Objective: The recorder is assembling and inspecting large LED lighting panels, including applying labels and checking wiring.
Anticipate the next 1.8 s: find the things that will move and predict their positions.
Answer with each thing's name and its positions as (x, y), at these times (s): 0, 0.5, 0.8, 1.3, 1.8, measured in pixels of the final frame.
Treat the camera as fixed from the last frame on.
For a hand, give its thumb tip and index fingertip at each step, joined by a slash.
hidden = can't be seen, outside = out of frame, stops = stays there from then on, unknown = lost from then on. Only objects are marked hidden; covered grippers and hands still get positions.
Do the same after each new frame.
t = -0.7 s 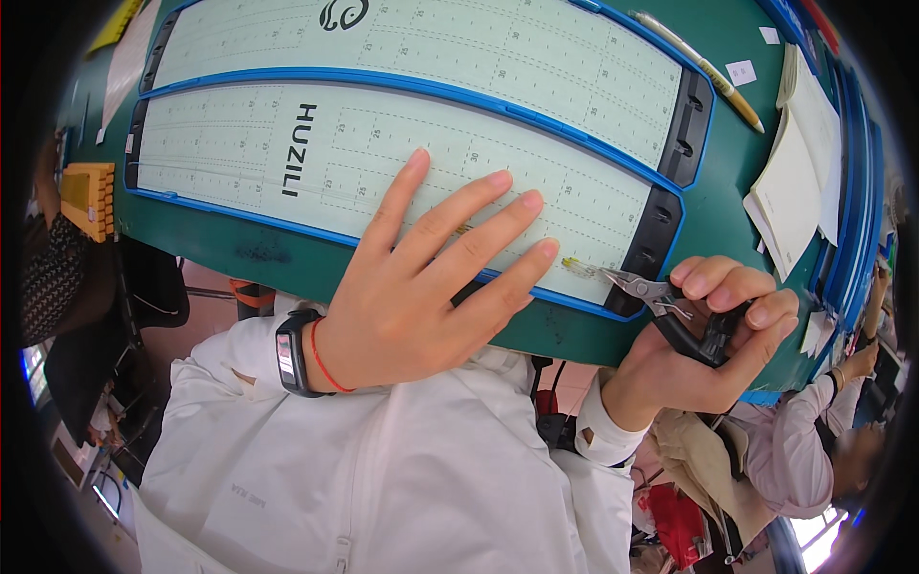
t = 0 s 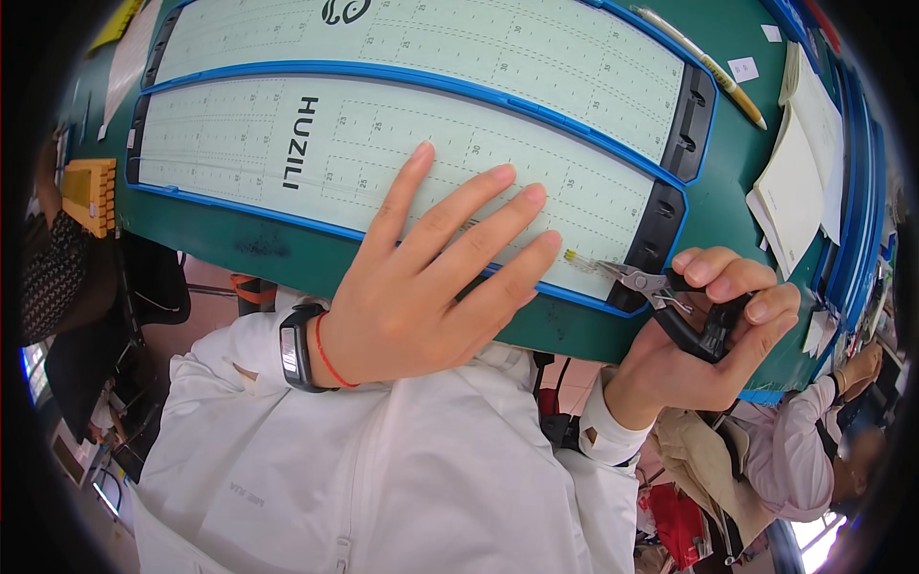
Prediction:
left hand: (498, 288)/(539, 241) (504, 293)/(541, 248) (536, 330)/(542, 245) (538, 340)/(545, 245) (525, 347)/(532, 286)
right hand: (794, 324)/(758, 308) (795, 321)/(761, 306) (790, 318)/(754, 302) (786, 314)/(749, 300) (786, 325)/(738, 304)

